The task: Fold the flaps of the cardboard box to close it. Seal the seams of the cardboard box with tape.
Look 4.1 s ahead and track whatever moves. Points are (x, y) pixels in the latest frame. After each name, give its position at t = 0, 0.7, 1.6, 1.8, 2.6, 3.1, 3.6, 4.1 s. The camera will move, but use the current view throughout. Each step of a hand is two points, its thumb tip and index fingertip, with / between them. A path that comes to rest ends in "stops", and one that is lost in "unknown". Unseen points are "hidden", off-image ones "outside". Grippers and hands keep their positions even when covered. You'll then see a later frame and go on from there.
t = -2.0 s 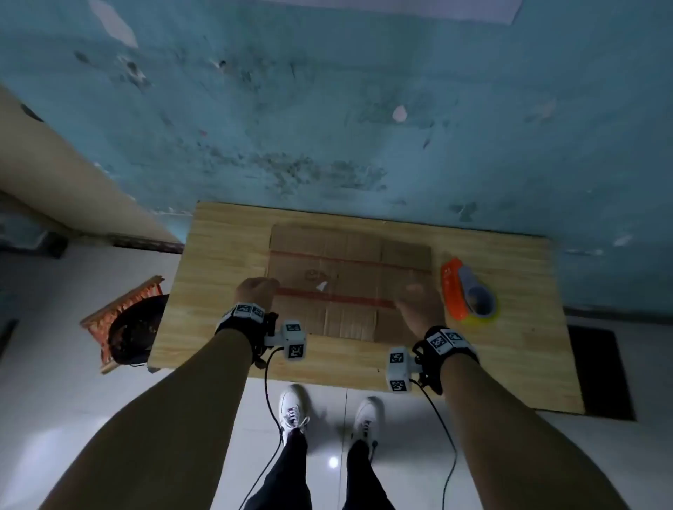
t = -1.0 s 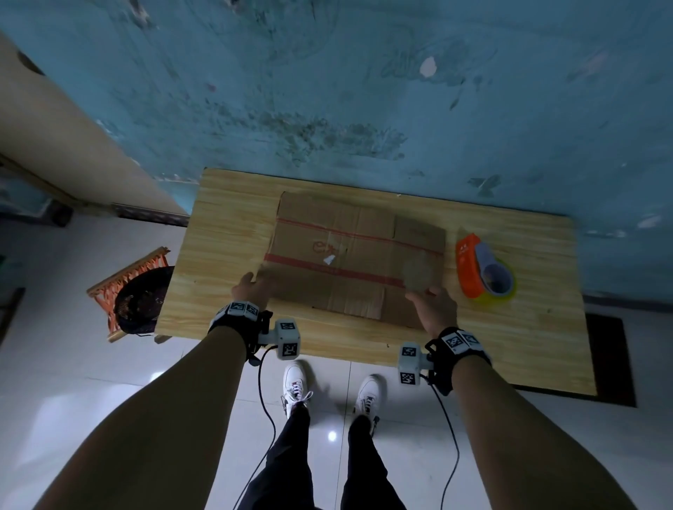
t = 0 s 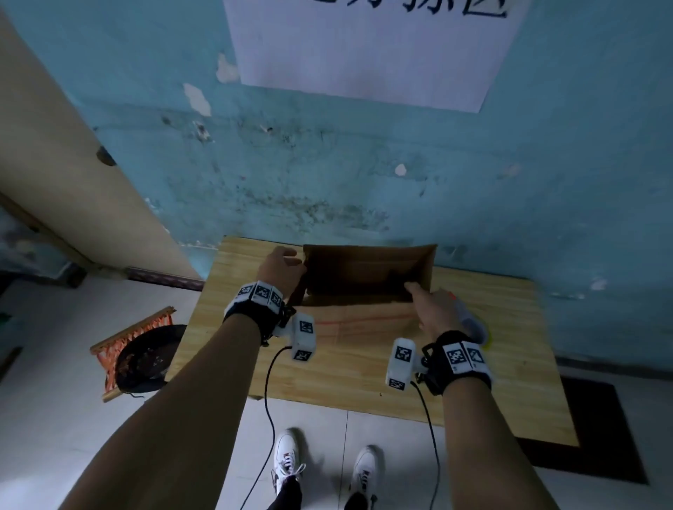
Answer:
brown cardboard box: (364, 289) (354, 290) (351, 308) (350, 308) (350, 301) (354, 304) (353, 316) (355, 315)
left hand: (303, 266)/(296, 256) (302, 282)/(309, 277) (292, 303)/(287, 294) (301, 306)/(277, 266) (312, 295)/(304, 279) (327, 295)/(311, 281) (308, 310)/(308, 286) (310, 307)/(307, 283)
right hand: (409, 278)/(419, 300) (390, 296)/(407, 282) (402, 329)/(395, 320) (402, 338)/(397, 312) (406, 290)/(416, 286) (409, 278)/(422, 293) (394, 302)/(410, 321) (447, 329)/(469, 319)

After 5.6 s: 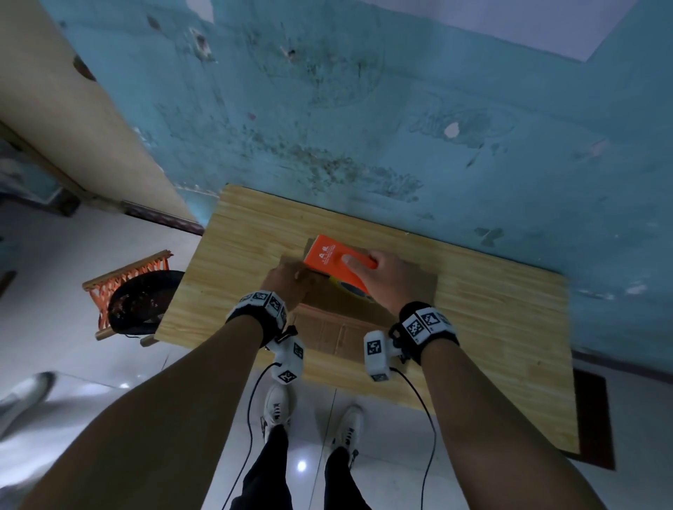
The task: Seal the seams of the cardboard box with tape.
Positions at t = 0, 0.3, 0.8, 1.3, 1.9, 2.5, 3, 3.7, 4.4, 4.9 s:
brown cardboard box: (345, 303) (336, 300) (338, 304) (339, 305) (339, 305) (339, 305) (335, 303) (325, 297) (331, 301) (335, 302)
orange tape dispenser with tape roll: (345, 267) (342, 266) (342, 268) (342, 269) (336, 265) (327, 267) (326, 266) (324, 264) (327, 265) (333, 268)
left hand: (310, 275)/(313, 271) (297, 235)/(311, 244) (301, 255)/(305, 251) (309, 255)/(313, 260) (289, 256)/(297, 255) (287, 271)/(297, 268) (291, 270)/(295, 277) (296, 281)/(305, 269) (310, 288)/(316, 262) (309, 289)/(310, 253)
right hand: (343, 256)/(355, 259) (343, 255)/(355, 255) (344, 258)/(357, 257) (345, 258)/(358, 256) (340, 254)/(354, 261) (326, 254)/(343, 261) (323, 252)/(345, 259) (322, 250)/(344, 266) (322, 252)/(343, 264) (326, 256)/(348, 264)

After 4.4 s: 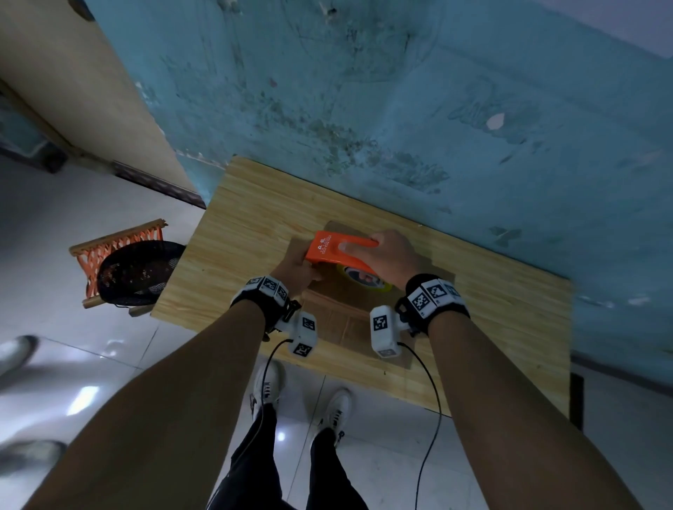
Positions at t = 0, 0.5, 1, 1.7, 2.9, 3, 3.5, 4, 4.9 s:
brown cardboard box: (345, 293) (347, 294) (364, 291) (373, 284) (385, 285) (385, 285) (389, 283) (389, 281) (381, 274)
orange tape dispenser with tape roll: (346, 257) (354, 260) (392, 269) (432, 279) (452, 286) (465, 288) (480, 301) (485, 305) (522, 323)
left hand: (322, 277)/(329, 249) (319, 277)/(322, 239) (316, 275)/(334, 242) (309, 255)/(330, 224) (376, 314)/(390, 240) (376, 314)/(389, 239) (372, 313)/(400, 245) (395, 321)/(420, 254) (372, 313)/(407, 248)
right hand: (341, 241)/(359, 255) (345, 246)/(365, 255) (381, 257)/(400, 270) (419, 266)/(433, 277) (433, 269)/(443, 279) (444, 272)/(455, 283) (456, 286)/(466, 298) (460, 285)/(469, 299) (497, 306)/(505, 321)

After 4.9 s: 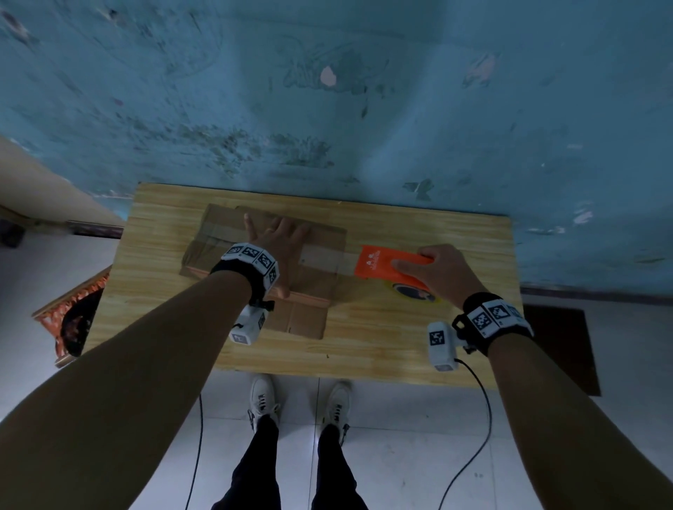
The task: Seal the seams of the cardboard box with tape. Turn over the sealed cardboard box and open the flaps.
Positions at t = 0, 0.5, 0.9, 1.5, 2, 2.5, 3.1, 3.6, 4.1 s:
brown cardboard box: (268, 260) (269, 261) (270, 261) (270, 260) (269, 261) (266, 259) (273, 266) (274, 207) (274, 231)
orange tape dispenser with tape roll: (395, 270) (391, 275) (384, 275) (369, 264) (385, 272) (408, 273) (418, 289) stops
left hand: (283, 301)/(308, 227) (284, 303)/(308, 229) (286, 304)/(308, 228) (287, 303)/(309, 225) (290, 304)/(308, 226) (296, 304)/(298, 218) (210, 207)/(196, 225) (190, 214)/(191, 231) (150, 216)/(198, 236)
right hand: (394, 260)/(409, 273) (386, 269)/(402, 276) (376, 269)/(394, 278) (364, 260)/(386, 267) (386, 266)/(404, 283) (398, 283)/(427, 286) (340, 220)/(332, 250) (355, 211)/(371, 223) (366, 250)/(369, 254)

